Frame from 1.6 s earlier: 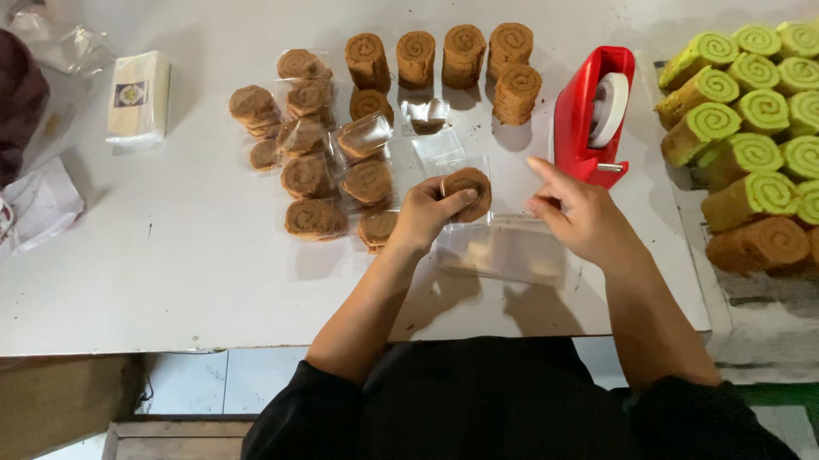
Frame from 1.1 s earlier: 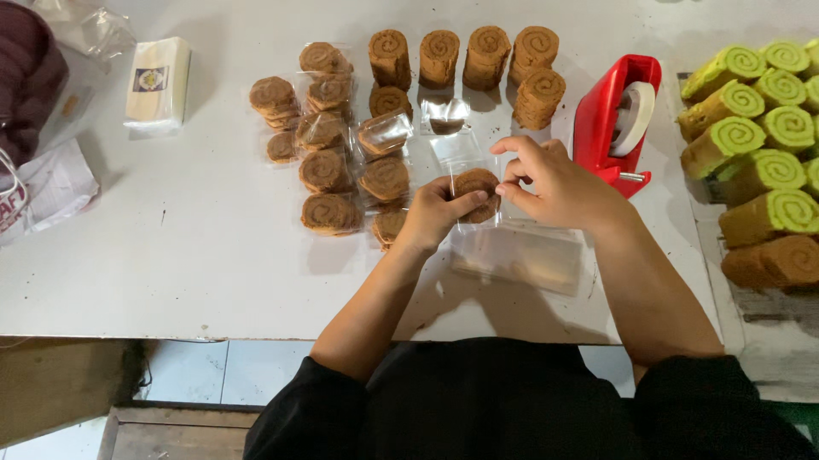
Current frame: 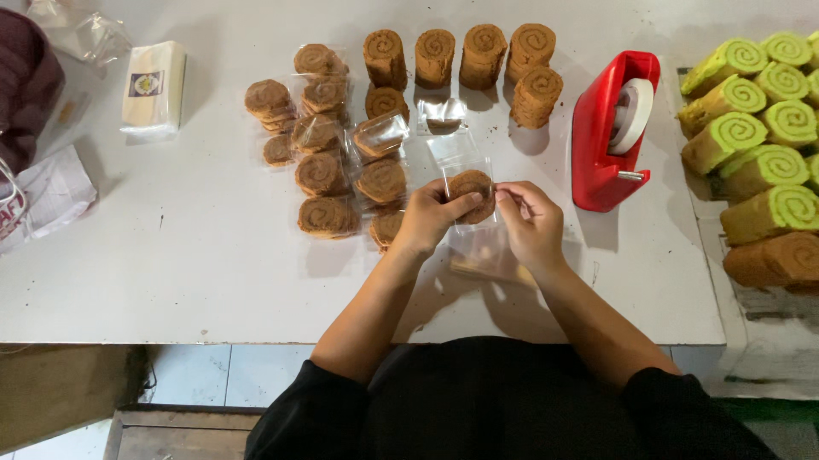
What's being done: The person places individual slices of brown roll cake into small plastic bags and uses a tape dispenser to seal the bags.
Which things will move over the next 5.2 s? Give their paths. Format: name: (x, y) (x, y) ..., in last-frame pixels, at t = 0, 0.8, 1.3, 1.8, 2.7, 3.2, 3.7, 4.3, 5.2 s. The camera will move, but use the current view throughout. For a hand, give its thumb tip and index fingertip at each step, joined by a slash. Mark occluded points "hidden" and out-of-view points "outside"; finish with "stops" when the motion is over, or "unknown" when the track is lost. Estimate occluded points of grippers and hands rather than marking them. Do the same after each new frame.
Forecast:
bagged brown roll cake slice: (470, 197) (469, 168) (441, 104) stops
brown roll cake slice: (385, 102) (385, 102) (385, 102) (382, 101) (444, 83) (546, 170) (540, 200) (514, 195) (498, 199)
small clear plastic bag: hidden hidden hidden hidden hidden (475, 201) (446, 165) (466, 188) (471, 202)
left hand: (480, 196)/(470, 185) (463, 167)/(464, 168) (473, 183)/(474, 177) (472, 193)/(470, 180) (476, 202)/(466, 208) (472, 205)/(479, 172) (480, 199)/(471, 193) (463, 178)/(491, 172) (469, 190)/(486, 166)
right hand: (500, 194)/(495, 188) (484, 168)/(498, 161) (454, 105)/(468, 96) (388, 93)/(397, 84) (437, 79)/(440, 65) (545, 171)/(555, 152) (534, 210)/(545, 184) (514, 198)/(518, 178) (502, 198)/(522, 179)

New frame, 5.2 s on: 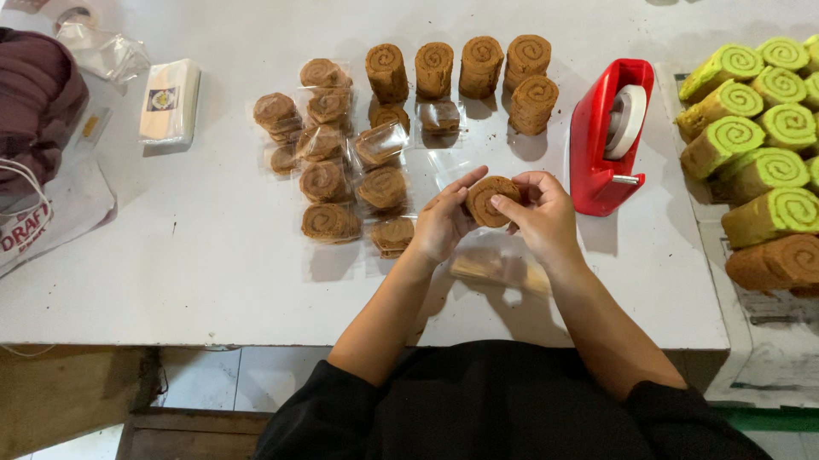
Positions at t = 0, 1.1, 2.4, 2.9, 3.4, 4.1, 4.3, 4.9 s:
brown roll cake slice: (493, 201) (487, 202) (481, 210) (472, 195) (478, 202) (479, 208) stops
left hand: (464, 192)/(481, 169) (464, 189)/(483, 170) (468, 206)/(481, 178) (468, 196)/(463, 157) (476, 209)/(477, 166) (480, 213)/(483, 180) (485, 216)/(488, 180) (485, 218)/(490, 180)
right hand: (494, 199)/(514, 180) (487, 198)/(512, 192) (499, 210)/(495, 211) (493, 238)/(487, 237) (489, 204)/(502, 205) (495, 202)/(494, 187) (496, 205)/(487, 204) (493, 214)/(501, 215)

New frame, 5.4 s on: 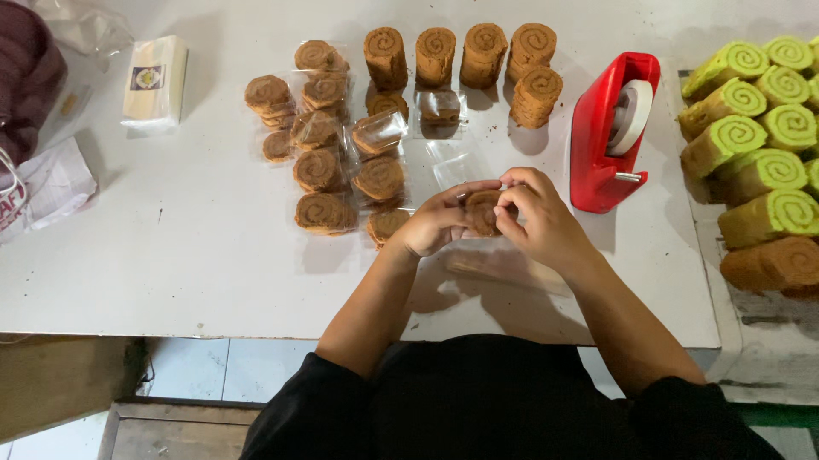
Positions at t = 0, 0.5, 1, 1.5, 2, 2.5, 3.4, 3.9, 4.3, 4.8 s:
left hand: (477, 218)/(497, 183) (461, 195)/(494, 177) (466, 194)/(495, 177) (466, 190)/(490, 177) (468, 193)/(492, 175) (463, 189)/(489, 174) (471, 192)/(490, 177) (464, 185)/(475, 169) (468, 188)/(477, 165) (468, 193)/(479, 170)
right hand: (498, 210)/(507, 212) (502, 209)/(510, 208) (500, 208)/(508, 210) (496, 208)/(500, 216) (496, 204)/(499, 211) (495, 204)/(496, 211) (495, 204)/(494, 211) (517, 217)/(511, 224) (483, 224)/(506, 211) (489, 224)/(514, 202)

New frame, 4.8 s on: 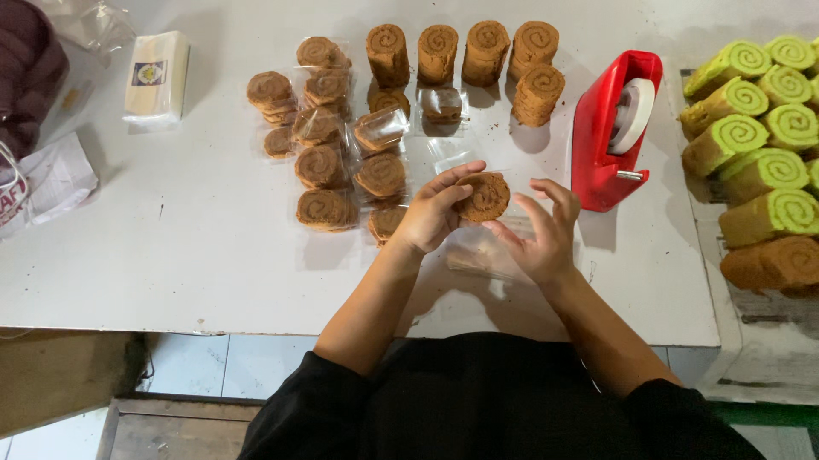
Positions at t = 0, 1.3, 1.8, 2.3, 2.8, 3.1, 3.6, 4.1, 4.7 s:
brown roll cake slice: (482, 197) (479, 196) (483, 199) (485, 203) (485, 204) (485, 206) (501, 206) (509, 204) (544, 207)
small clear plastic bag: (484, 198) (481, 197) (485, 199) (485, 203) (485, 204) (485, 206) (501, 206) (509, 204) (544, 207)
left hand: (469, 189)/(480, 166) (473, 192)/(479, 165) (479, 198)/(485, 167) (482, 202)/(490, 171) (462, 189)/(493, 172) (481, 207)/(490, 174) (498, 209)/(496, 183) (505, 204)/(498, 188) (539, 205)/(533, 190)
right hand: (490, 219)/(515, 197) (521, 221)/(506, 214) (503, 213)/(509, 216) (503, 207)/(514, 208) (507, 204)/(531, 186) (506, 206)/(525, 182) (512, 203)/(525, 184) (621, 179)/(624, 175) (646, 173)/(643, 183)

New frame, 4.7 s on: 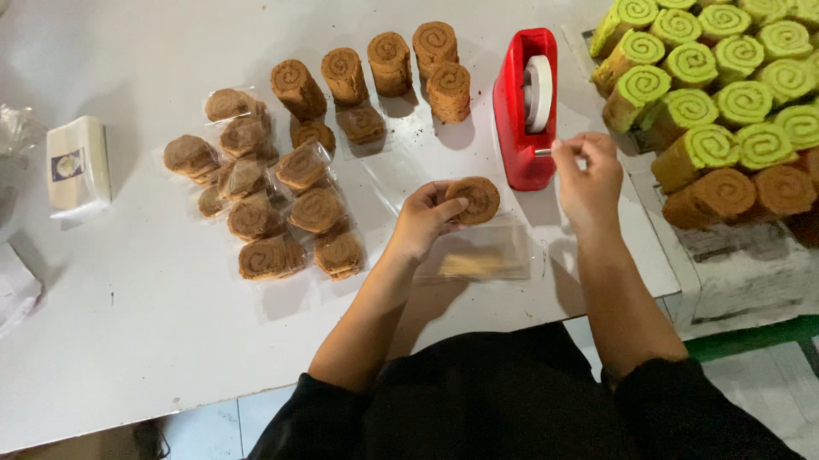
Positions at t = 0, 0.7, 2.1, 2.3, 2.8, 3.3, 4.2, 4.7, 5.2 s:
brown roll cake slice: (471, 201) (455, 205) (416, 218) (410, 215) (381, 137) (352, 121) stops
small clear plastic bag: (471, 201) (455, 205) (416, 218) (410, 215) (381, 137) (352, 121) stops
small clear plastic bag: hidden hidden hidden hidden hidden hidden (420, 218) (418, 197) (423, 205)
left hand: (466, 200)/(460, 185) (451, 205)/(446, 189) (423, 221)/(416, 199) (413, 219)/(406, 196) (376, 198)/(368, 188) (411, 223)/(414, 213) (419, 232)/(407, 221) (410, 216)/(404, 211) (402, 179)/(414, 165)
right hand: (556, 145)/(557, 155) (518, 195)/(517, 188) (427, 208)/(428, 186) (429, 205)/(459, 184) (396, 135)/(402, 132) (390, 129)/(405, 126) (448, 208)/(426, 201) (457, 216)/(431, 195) (424, 176)/(431, 166)

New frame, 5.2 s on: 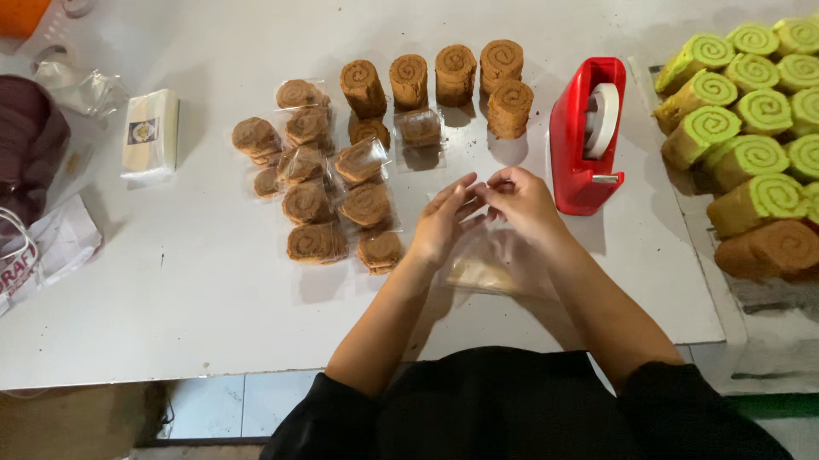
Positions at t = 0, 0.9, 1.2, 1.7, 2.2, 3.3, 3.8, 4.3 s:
brown roll cake slice: (512, 98) (509, 102) (479, 197) (468, 214) (469, 221) (472, 232) (468, 228) (472, 223)
small clear plastic bag: (477, 217) (457, 215) (463, 232) (458, 248) (466, 249) (471, 249) (471, 244) (474, 232)
left hand: (462, 188)/(474, 177) (443, 192)/(459, 178) (444, 197)/(460, 182) (436, 203)/(464, 197) (457, 222)/(465, 206) (459, 229)/(474, 213) (464, 226)/(472, 209) (468, 225)/(469, 202)
right hand: (483, 189)/(490, 180) (494, 123)/(539, 81) (469, 224)/(495, 160) (459, 240)/(470, 181) (491, 187)/(498, 169) (496, 224)/(484, 228) (501, 234)/(479, 225) (468, 245)/(503, 187)

